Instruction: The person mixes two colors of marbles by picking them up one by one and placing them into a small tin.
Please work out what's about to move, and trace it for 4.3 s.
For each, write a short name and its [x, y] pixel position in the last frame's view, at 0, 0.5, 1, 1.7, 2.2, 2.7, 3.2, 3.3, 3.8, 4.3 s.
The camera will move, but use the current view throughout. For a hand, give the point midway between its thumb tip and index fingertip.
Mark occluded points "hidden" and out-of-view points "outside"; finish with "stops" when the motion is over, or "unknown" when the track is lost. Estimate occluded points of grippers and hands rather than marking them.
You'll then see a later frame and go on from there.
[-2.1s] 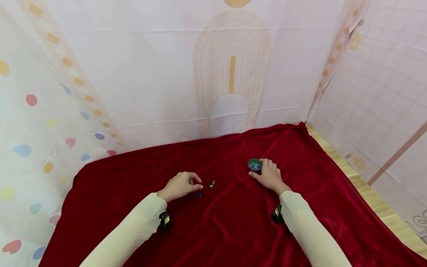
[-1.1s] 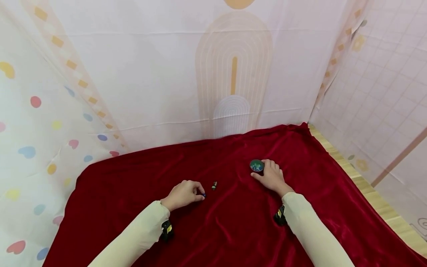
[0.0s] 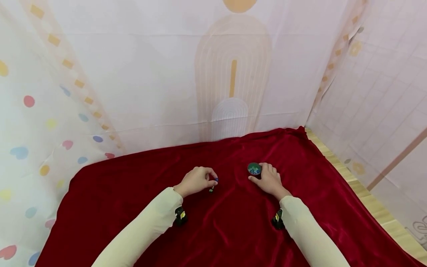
blue glass marble: [217, 179] [237, 174] [246, 169] hidden hidden hidden hidden hidden hidden hidden
left hand: [208, 181] [228, 174] [237, 169] [244, 167] [234, 170] [223, 178] [213, 184] [210, 186] [203, 191] [202, 193]

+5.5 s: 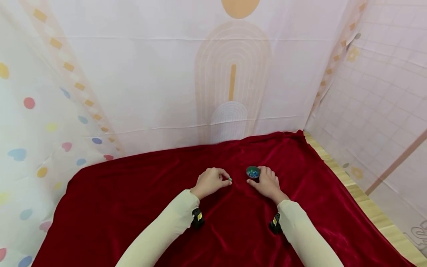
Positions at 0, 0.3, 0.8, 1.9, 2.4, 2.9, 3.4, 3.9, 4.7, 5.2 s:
clear green glass marble: [230, 179] [236, 174] [245, 172] hidden hidden hidden hidden hidden hidden hidden
clear green glass marble: [211, 189] [211, 189] [211, 189] [211, 189] [211, 189] [211, 189] [213, 187] [227, 181] [248, 173] [250, 172]
left hand: [221, 181] [227, 175] [236, 172] [227, 175] [208, 184] [204, 190] [205, 187] [218, 181] [239, 172] [241, 171]

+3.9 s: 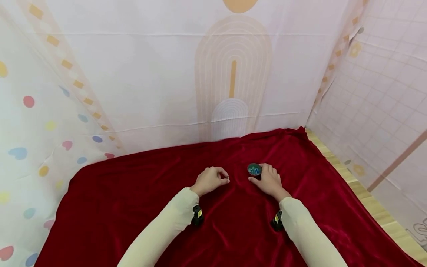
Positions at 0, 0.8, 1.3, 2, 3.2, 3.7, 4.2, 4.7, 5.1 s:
clear green glass marble: [228, 179] [250, 171] [251, 170] hidden hidden hidden hidden hidden hidden
blue glass marble: [179, 195] [179, 195] [179, 195] hidden hidden [177, 195] [188, 186] [208, 174] [229, 166]
left hand: [219, 179] [240, 170] [242, 169] [223, 174] [174, 190] [170, 195] [181, 186] [200, 175] [220, 167]

